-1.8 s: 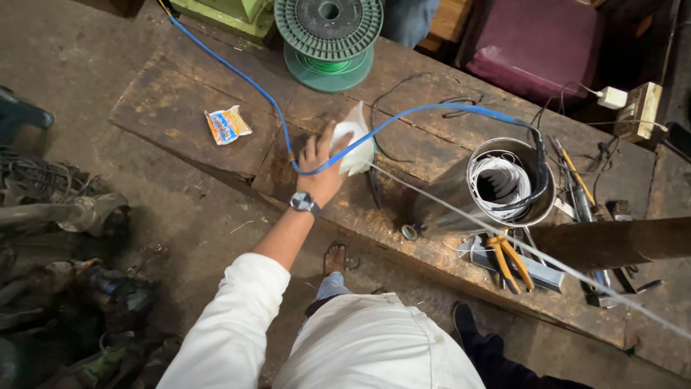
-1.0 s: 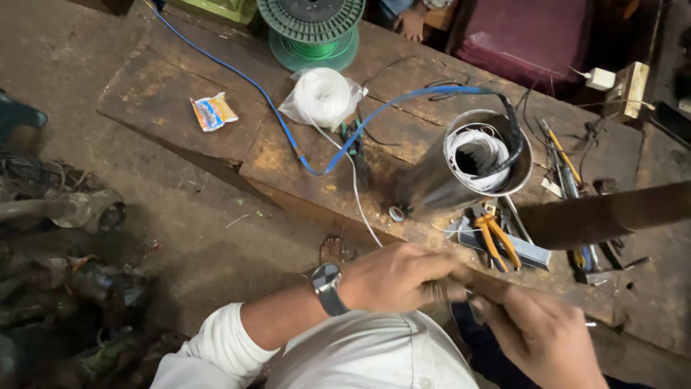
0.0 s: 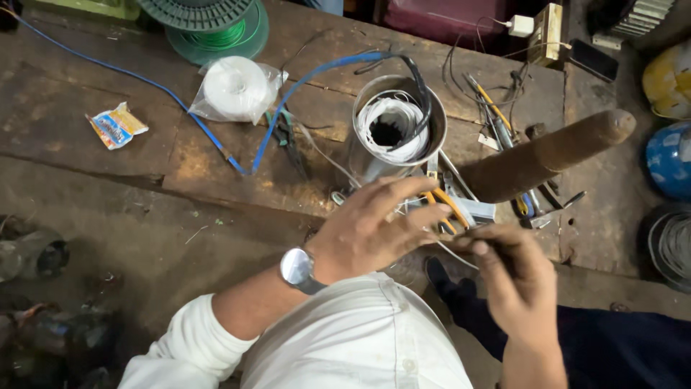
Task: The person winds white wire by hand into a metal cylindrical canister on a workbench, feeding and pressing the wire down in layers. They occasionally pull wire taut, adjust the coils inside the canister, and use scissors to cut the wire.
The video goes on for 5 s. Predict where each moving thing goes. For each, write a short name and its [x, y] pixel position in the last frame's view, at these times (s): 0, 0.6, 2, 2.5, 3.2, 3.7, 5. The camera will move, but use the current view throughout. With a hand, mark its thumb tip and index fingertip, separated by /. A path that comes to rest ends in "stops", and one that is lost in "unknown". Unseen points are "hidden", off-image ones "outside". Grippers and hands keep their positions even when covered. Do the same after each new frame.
white binding tape strand: [453, 253] [417, 160] [415, 118] [378, 128] [377, 136] [377, 138] [398, 133]
left hand: [430, 239]/[443, 207] [398, 182]/[410, 153] [374, 161]/[376, 150] [380, 168]/[378, 152] [383, 165]/[384, 154] [384, 164]/[386, 154] [396, 163]/[407, 132]
right hand: [481, 248]/[484, 233] [441, 179]/[431, 160] [431, 123]/[418, 108] [409, 140]/[399, 137] [407, 159]/[413, 162] [407, 159]/[410, 165] [424, 138]/[405, 127]

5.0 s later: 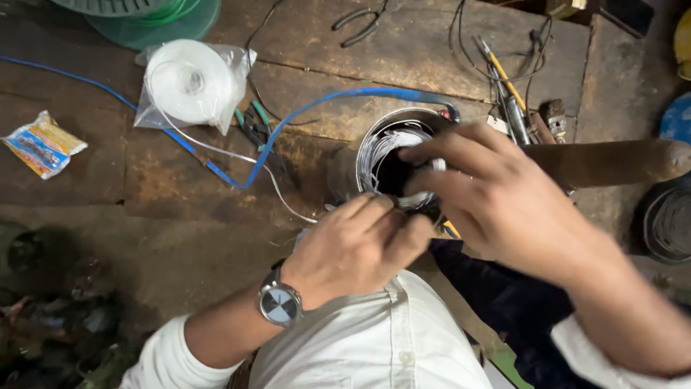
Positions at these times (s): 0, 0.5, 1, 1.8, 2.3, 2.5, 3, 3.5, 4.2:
white binding tape strand: [416, 203] [440, 275] [461, 270] [413, 169] [420, 233] [418, 233] [416, 235] [425, 230] [306, 166]
left hand: [414, 243]/[431, 214] [406, 236]/[453, 224] [394, 248]/[411, 226] [391, 240]/[404, 226] [393, 241]/[405, 231] [396, 236]/[409, 228] [393, 236]/[411, 225] [414, 233]/[407, 223] [404, 229]/[426, 219]
right hand: [449, 207]/[425, 192] [539, 341]/[530, 345] [580, 274]/[586, 264] [462, 177]/[439, 149] [414, 181]/[418, 187] [413, 186]/[420, 192] [411, 190]/[416, 195] [405, 191]/[411, 194] [412, 201]/[407, 198]

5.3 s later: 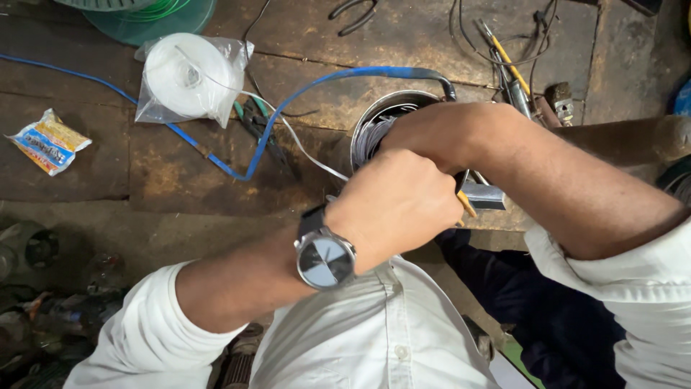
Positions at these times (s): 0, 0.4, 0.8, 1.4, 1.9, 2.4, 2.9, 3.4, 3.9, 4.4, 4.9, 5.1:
white binding tape strand: [324, 166] [392, 147] [421, 195] [415, 222] [436, 208] [426, 226] [430, 217] [429, 215] [478, 215] [455, 239] [414, 315] [437, 349]
left hand: [430, 209]/[422, 211] [415, 213]/[434, 194] [397, 183]/[417, 152] [443, 141]/[434, 128] [391, 189]/[396, 177] [386, 173]/[386, 165] [372, 174]/[374, 168] [371, 174]/[372, 169] [420, 156]/[401, 143] [412, 156]/[396, 139] [419, 160]/[394, 149] [417, 223]/[409, 212]
right hand: [418, 185]/[408, 178] [410, 167]/[403, 151] [415, 215]/[439, 197] [425, 236]/[437, 226] [500, 230]/[479, 229] [460, 253]/[458, 242] [465, 242]/[455, 236] [467, 235]/[458, 230] [535, 238]/[510, 234] [423, 288]/[426, 281] [443, 327]/[456, 322] [467, 359]/[467, 352]

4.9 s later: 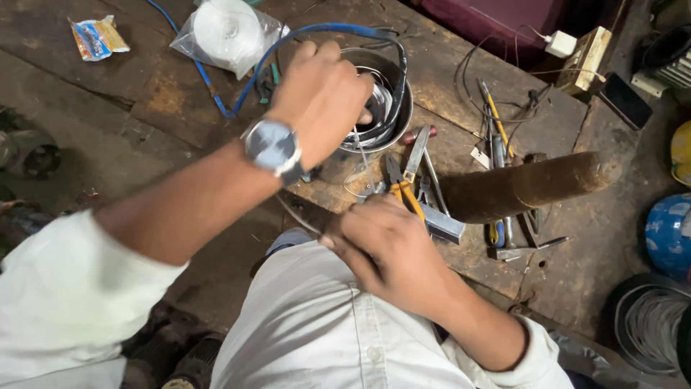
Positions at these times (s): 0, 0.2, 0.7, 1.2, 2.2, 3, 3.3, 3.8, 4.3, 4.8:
white binding tape strand: [304, 219] [310, 249] [349, 168] [352, 153] [356, 145] [337, 115] [365, 150] [331, 129] [296, 152] [343, 129]
left hand: [369, 116]/[350, 99] [343, 153]/[340, 142] [349, 161]/[359, 171] [317, 168]/[304, 162] [317, 159]/[325, 150] [316, 152]/[323, 134] [325, 180]/[322, 160] [370, 126]/[363, 108] [375, 124]/[362, 106] [329, 139]/[315, 134]
right hand: [328, 244]/[340, 240] [335, 272]/[336, 263] [370, 200]/[366, 181] [369, 181]/[363, 171] [376, 179]/[364, 188] [358, 139]/[364, 132] [375, 193]/[360, 197] [436, 133]/[391, 147] [276, 186]/[288, 196] [415, 185]/[421, 182]

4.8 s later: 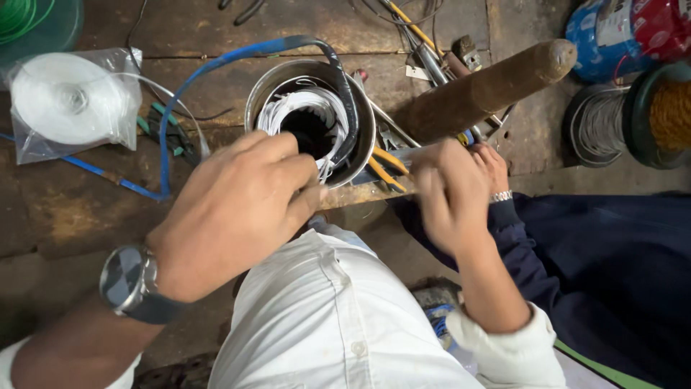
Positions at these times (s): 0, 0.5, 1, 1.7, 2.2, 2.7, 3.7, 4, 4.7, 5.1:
white binding tape strand: [324, 173] [316, 165] [298, 174] [294, 176] [292, 160] [176, 168] [267, 82] [229, 168] [423, 212] [403, 223]
brass-handled scissors: hidden hidden hidden hidden [441, 207] [401, 202] [443, 212] [423, 163] [401, 141] [401, 141]
pliers with yellow-orange handles: [383, 165] [372, 175] [343, 185] stops
left hand: [319, 194]/[299, 194] [305, 175]/[300, 162] [284, 191]/[290, 168] [275, 204]/[291, 174] [273, 167]/[269, 151] [331, 162]/[331, 156] [264, 109]/[229, 63] [200, 180]/[189, 189] [394, 243]/[376, 225] [295, 195]/[288, 165]
right hand: [412, 172]/[410, 162] [350, 166]/[363, 140] [360, 112]/[367, 92] [355, 98]/[361, 95] [424, 267]/[465, 244] [423, 265]/[464, 242] [454, 273]/[492, 258] [420, 188]/[434, 186] [435, 193]/[413, 203] [464, 180]/[449, 190]

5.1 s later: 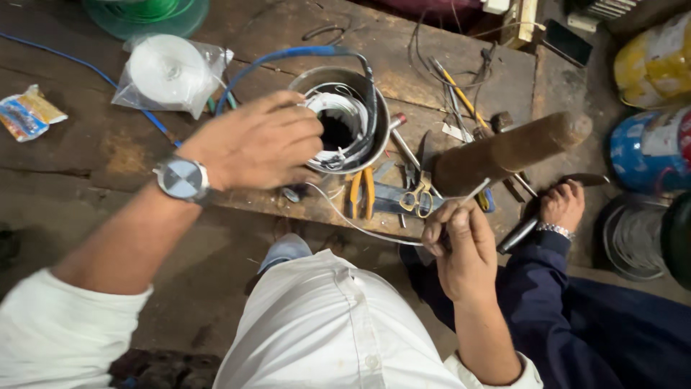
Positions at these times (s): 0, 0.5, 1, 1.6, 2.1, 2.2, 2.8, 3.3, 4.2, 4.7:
white binding tape strand: [394, 239] [391, 232] [327, 165] [331, 191] [354, 197] [368, 212] [350, 202] [293, 173] [333, 149] [320, 146]
metal cylindrical canister with white wire coils: [338, 121] [336, 121] [335, 118] [335, 122] [337, 119] [338, 120] [284, 96] [287, 117] [307, 111] [305, 110]
left hand: [305, 179]/[307, 151] [299, 179]/[301, 151] [283, 154]/[298, 145] [288, 148]/[297, 145] [342, 170]/[350, 137] [350, 175]/[349, 142] [283, 160]/[287, 128] [306, 187]/[286, 168] [317, 180]/[309, 167] [310, 173]/[307, 153]
right hand: [461, 213]/[446, 220] [442, 217]/[428, 222] [334, 191]/[349, 154] [344, 191]/[339, 155] [369, 177]/[400, 156] [405, 178]/[421, 166] [386, 178]/[392, 158] [321, 176]/[316, 158] [351, 164]/[353, 135] [357, 131]/[332, 111]

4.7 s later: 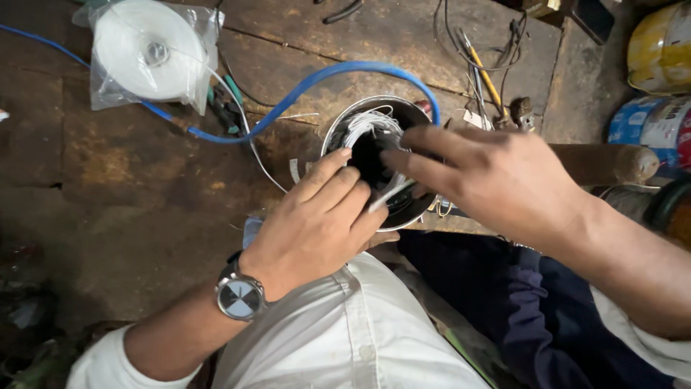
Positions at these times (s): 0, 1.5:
left hand: [378, 227]/[374, 204] [378, 219]/[359, 214]
right hand: [431, 176]/[403, 152] [440, 178]/[415, 167]

